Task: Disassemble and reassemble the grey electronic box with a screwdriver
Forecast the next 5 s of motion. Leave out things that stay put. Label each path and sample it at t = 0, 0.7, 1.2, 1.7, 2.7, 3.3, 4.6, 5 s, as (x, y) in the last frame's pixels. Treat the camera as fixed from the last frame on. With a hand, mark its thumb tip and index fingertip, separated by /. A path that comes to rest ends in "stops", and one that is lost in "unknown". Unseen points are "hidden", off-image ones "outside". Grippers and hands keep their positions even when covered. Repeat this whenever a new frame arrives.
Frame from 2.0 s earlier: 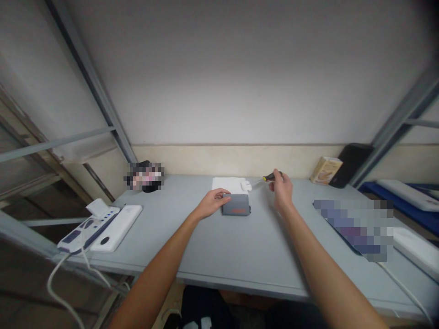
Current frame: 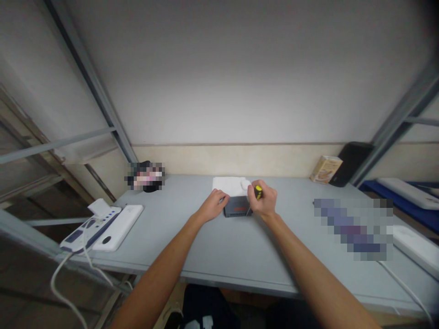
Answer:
black and yellow screwdriver: (256, 196) (246, 198) (243, 200) (244, 199) (254, 187) (255, 189) (253, 192) (254, 195)
left hand: (230, 197)/(231, 204) (228, 194)/(232, 198) (230, 195)/(231, 200) (230, 195)/(231, 201) (228, 194)/(229, 196) (220, 195)/(224, 194) (217, 191)/(220, 190) (217, 191)/(220, 191)
right hand: (249, 187)/(250, 190) (241, 189)/(242, 192) (238, 192)/(238, 195) (238, 191)/(239, 194) (264, 174)/(261, 178) (261, 175)/(259, 180) (258, 177)/(256, 183) (258, 179)/(257, 185)

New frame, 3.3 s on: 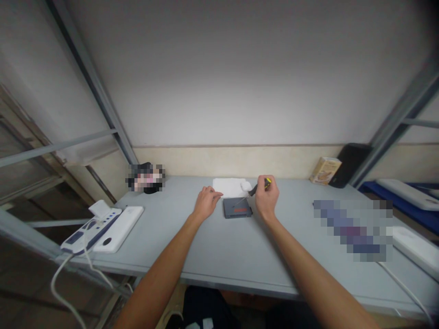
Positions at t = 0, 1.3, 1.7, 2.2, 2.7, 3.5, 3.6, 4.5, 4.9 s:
black and yellow screwdriver: (254, 190) (253, 194) (254, 197) (256, 200) stops
left hand: (221, 196)/(224, 195) (217, 192)/(220, 192) (218, 193)/(220, 192) (235, 203)/(239, 197) (241, 216)/(245, 205) stops
right hand: (261, 176)/(259, 181) (257, 179)/(256, 185) (257, 180)/(257, 186) (256, 184)/(257, 191) (254, 187)/(255, 193) stops

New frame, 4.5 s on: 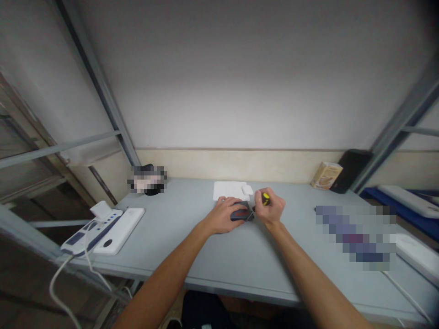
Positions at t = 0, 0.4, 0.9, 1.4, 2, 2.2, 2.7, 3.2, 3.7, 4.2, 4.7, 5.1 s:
black and yellow screwdriver: (257, 207) (257, 207) (258, 206) (259, 205) (260, 204) (261, 202) stops
left hand: (244, 223)/(249, 211) (244, 221)/(248, 211) (243, 221)/(248, 211) (243, 221)/(248, 211) (246, 223)/(250, 215) (247, 220)/(248, 217) (240, 208)/(240, 209) (222, 193)/(222, 193) (222, 191)/(219, 198) (220, 194)/(222, 193) stops
right hand: (257, 191)/(257, 198) (255, 192)/(255, 198) (257, 191)/(258, 198) (259, 190)/(260, 197) (263, 187)/(263, 196) (267, 185)/(266, 193) (275, 183)/(272, 190) (272, 184)/(270, 190) stops

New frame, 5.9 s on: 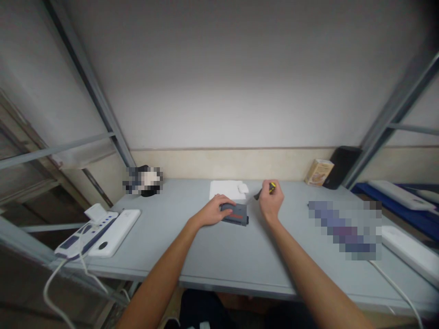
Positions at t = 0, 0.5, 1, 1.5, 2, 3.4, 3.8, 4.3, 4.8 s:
grey electronic box: (235, 214) (232, 215) (226, 216) (225, 216) (225, 216) (226, 217) stops
left hand: (232, 212)/(237, 206) (228, 207)/(233, 203) (225, 202)/(232, 205) (224, 201)/(231, 205) (221, 202)/(230, 205) (222, 201)/(230, 205) (232, 204)/(236, 201) (233, 202)/(234, 204) (217, 193)/(218, 193)
right hand: (266, 182)/(264, 188) (266, 181)/(264, 187) (264, 180)/(262, 186) (257, 180)/(255, 186) (258, 180)/(256, 186) (255, 181)/(254, 186) (262, 180)/(260, 186) (265, 179)/(262, 185) (267, 179)/(264, 184)

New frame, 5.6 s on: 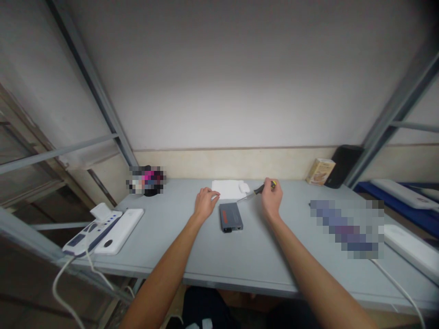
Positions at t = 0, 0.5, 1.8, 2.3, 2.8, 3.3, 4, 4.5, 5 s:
black and yellow screwdriver: (259, 190) (259, 190) (259, 197) (260, 197) (259, 197) (259, 200) (252, 201) stops
left hand: (218, 197)/(220, 195) (217, 195)/(220, 192) (229, 207)/(233, 204) stops
right hand: (267, 178)/(264, 183) (268, 178)/(265, 184) (265, 182)/(265, 188) (266, 182)/(265, 188) (265, 183)/(264, 188) (263, 183)/(263, 189) (253, 185)/(253, 191) stops

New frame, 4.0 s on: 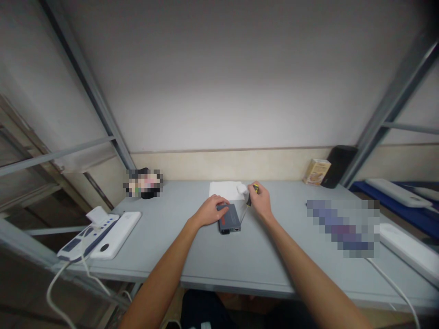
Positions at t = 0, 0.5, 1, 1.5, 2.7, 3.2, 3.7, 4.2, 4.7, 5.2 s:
black and yellow screwdriver: (250, 202) (248, 203) (250, 202) (253, 200) (249, 202) (250, 202) (250, 202) (248, 202) (251, 200) (254, 193)
left hand: (227, 209)/(231, 206) (227, 209)/(231, 206) (228, 209)/(231, 206) (227, 209)/(230, 206) (227, 209)/(232, 205) (227, 209)/(232, 206) (227, 209)/(232, 205) (228, 209)/(231, 206) (227, 209)/(232, 205) (237, 213)/(240, 208)
right hand: (250, 187)/(251, 193) (248, 187)/(249, 194) (251, 186)/(250, 192) (254, 184)/(254, 191) (249, 187)/(249, 193) (250, 187)/(250, 193) (250, 186)/(250, 192) (248, 187)/(249, 193) (253, 185)/(253, 191) (260, 181)/(258, 186)

